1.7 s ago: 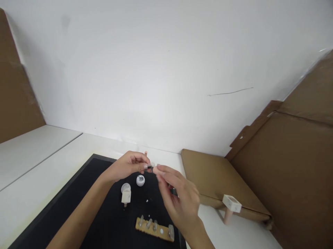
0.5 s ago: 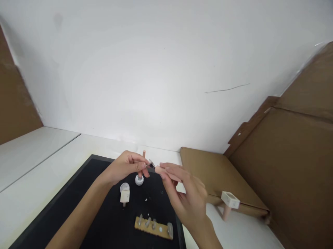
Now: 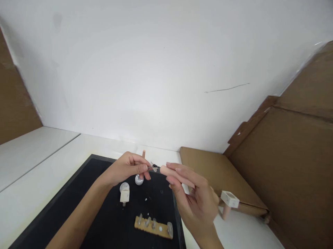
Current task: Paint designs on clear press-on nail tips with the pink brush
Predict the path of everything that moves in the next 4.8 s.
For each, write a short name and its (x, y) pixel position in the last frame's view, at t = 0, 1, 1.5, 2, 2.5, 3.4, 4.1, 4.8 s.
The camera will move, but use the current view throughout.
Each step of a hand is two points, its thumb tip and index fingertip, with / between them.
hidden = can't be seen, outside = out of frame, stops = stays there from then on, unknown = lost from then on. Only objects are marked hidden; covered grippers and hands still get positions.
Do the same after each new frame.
pink nail brush: (172, 174) (172, 177) (169, 179) (171, 176) (170, 180) (178, 175) (185, 172) (177, 177)
clear nail tip on a small stand: (153, 167) (153, 165) (157, 172) (155, 176) (151, 170) (150, 168) (150, 170) (150, 167)
left hand: (151, 166)/(152, 170) (151, 162)/(152, 169) (156, 167)/(157, 175) (155, 164)/(154, 176) (152, 159)/(150, 173) (151, 157)/(147, 173) (149, 163)/(150, 167) (153, 158)/(149, 169)
right hand: (170, 174)/(172, 169) (174, 175)/(171, 175) (172, 176)/(168, 180) (174, 177)/(169, 181) (172, 178)/(170, 182) (177, 172)/(180, 174) (183, 169)/(183, 170) (174, 175)/(171, 172)

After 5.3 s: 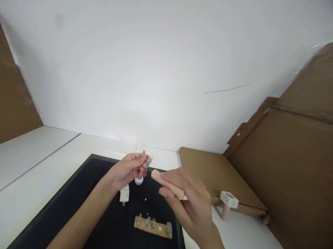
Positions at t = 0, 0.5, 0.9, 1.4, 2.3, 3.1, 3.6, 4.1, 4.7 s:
pink nail brush: (166, 183) (169, 179) (163, 181) (165, 187) (162, 189) (166, 187) (172, 183) (163, 193) (166, 185)
right hand: (161, 184)/(157, 176) (163, 178)/(158, 172) (161, 181)/(157, 176) (160, 188)/(157, 181) (161, 193)/(155, 184) (164, 187)/(158, 181) (170, 185)/(162, 175) (161, 194)/(155, 186) (165, 188)/(158, 181)

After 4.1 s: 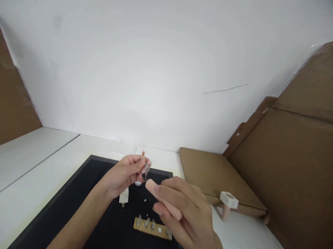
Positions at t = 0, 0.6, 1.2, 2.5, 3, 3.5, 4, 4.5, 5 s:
pink nail brush: (161, 197) (164, 189) (169, 194) (164, 194) (165, 203) (178, 190) (173, 192) (174, 194) (175, 190)
clear nail tip on a small stand: (147, 169) (145, 169) (143, 165) (148, 166) (148, 166) (147, 171) (151, 170) stops
left hand: (151, 157)/(147, 169) (153, 162)/(148, 168) (154, 165)/(150, 168) (156, 161)/(151, 168) (156, 160)/(148, 170) (148, 172)/(144, 170) (152, 169)/(149, 169) stops
right hand: (160, 198)/(153, 190) (164, 192)/(157, 185) (165, 196)/(158, 183) (163, 201)/(155, 186) (163, 206)/(155, 192) (175, 186)/(170, 182) (170, 190)/(162, 186) (171, 189)/(164, 189) (172, 190)/(164, 185)

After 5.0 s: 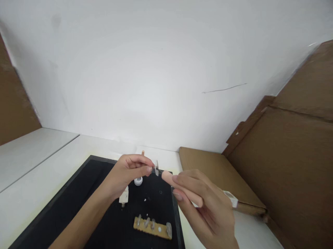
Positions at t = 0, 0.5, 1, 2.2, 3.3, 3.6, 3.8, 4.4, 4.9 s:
pink nail brush: (180, 187) (175, 185) (178, 195) (180, 187) (175, 184) (178, 185) (173, 192) (177, 184) (173, 191)
clear nail tip on a small stand: (157, 168) (157, 168) (156, 167) (153, 168) (149, 169) (147, 170) (147, 172) (146, 176) (146, 176)
right hand: (176, 186)/(168, 182) (172, 185)/(165, 181) (174, 187)/(169, 188) (175, 189)/(170, 182) (172, 186)/(166, 178) (175, 186)/(170, 179) (171, 186)/(167, 188) (175, 184)/(172, 177) (171, 187)/(167, 188)

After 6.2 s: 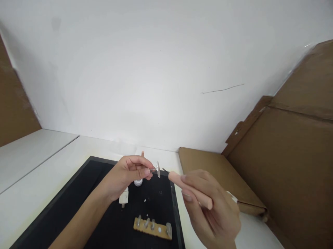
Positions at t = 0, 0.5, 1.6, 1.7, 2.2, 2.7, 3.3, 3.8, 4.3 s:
pink nail brush: (188, 189) (187, 193) (182, 193) (187, 198) (182, 189) (185, 195) (177, 191) (176, 188) (184, 186)
left hand: (154, 169)/(153, 168) (157, 169)/(155, 167) (156, 165)/(155, 165) (155, 163)/(154, 164) (154, 163)/(154, 164) (154, 161)/(153, 163) (156, 162)/(156, 163) (158, 164)/(158, 165) (154, 164)/(154, 167)
right hand: (182, 183)/(177, 177) (179, 188)/(174, 186) (179, 192)/(173, 191) (181, 194)/(175, 194) (177, 189)/(170, 181) (182, 196)/(173, 188) (179, 196)/(167, 183) (177, 192)/(169, 184) (181, 184)/(174, 176)

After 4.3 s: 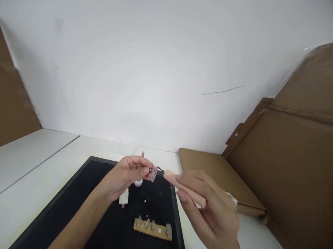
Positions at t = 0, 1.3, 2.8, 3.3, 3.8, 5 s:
pink nail brush: (182, 187) (183, 187) (179, 185) (177, 193) (184, 192) (179, 187)
right hand: (180, 185)/(172, 178) (179, 186)/(171, 177) (176, 186)/(172, 181) (175, 188)/(169, 187) (179, 188)/(174, 184) (177, 186)/(169, 179)

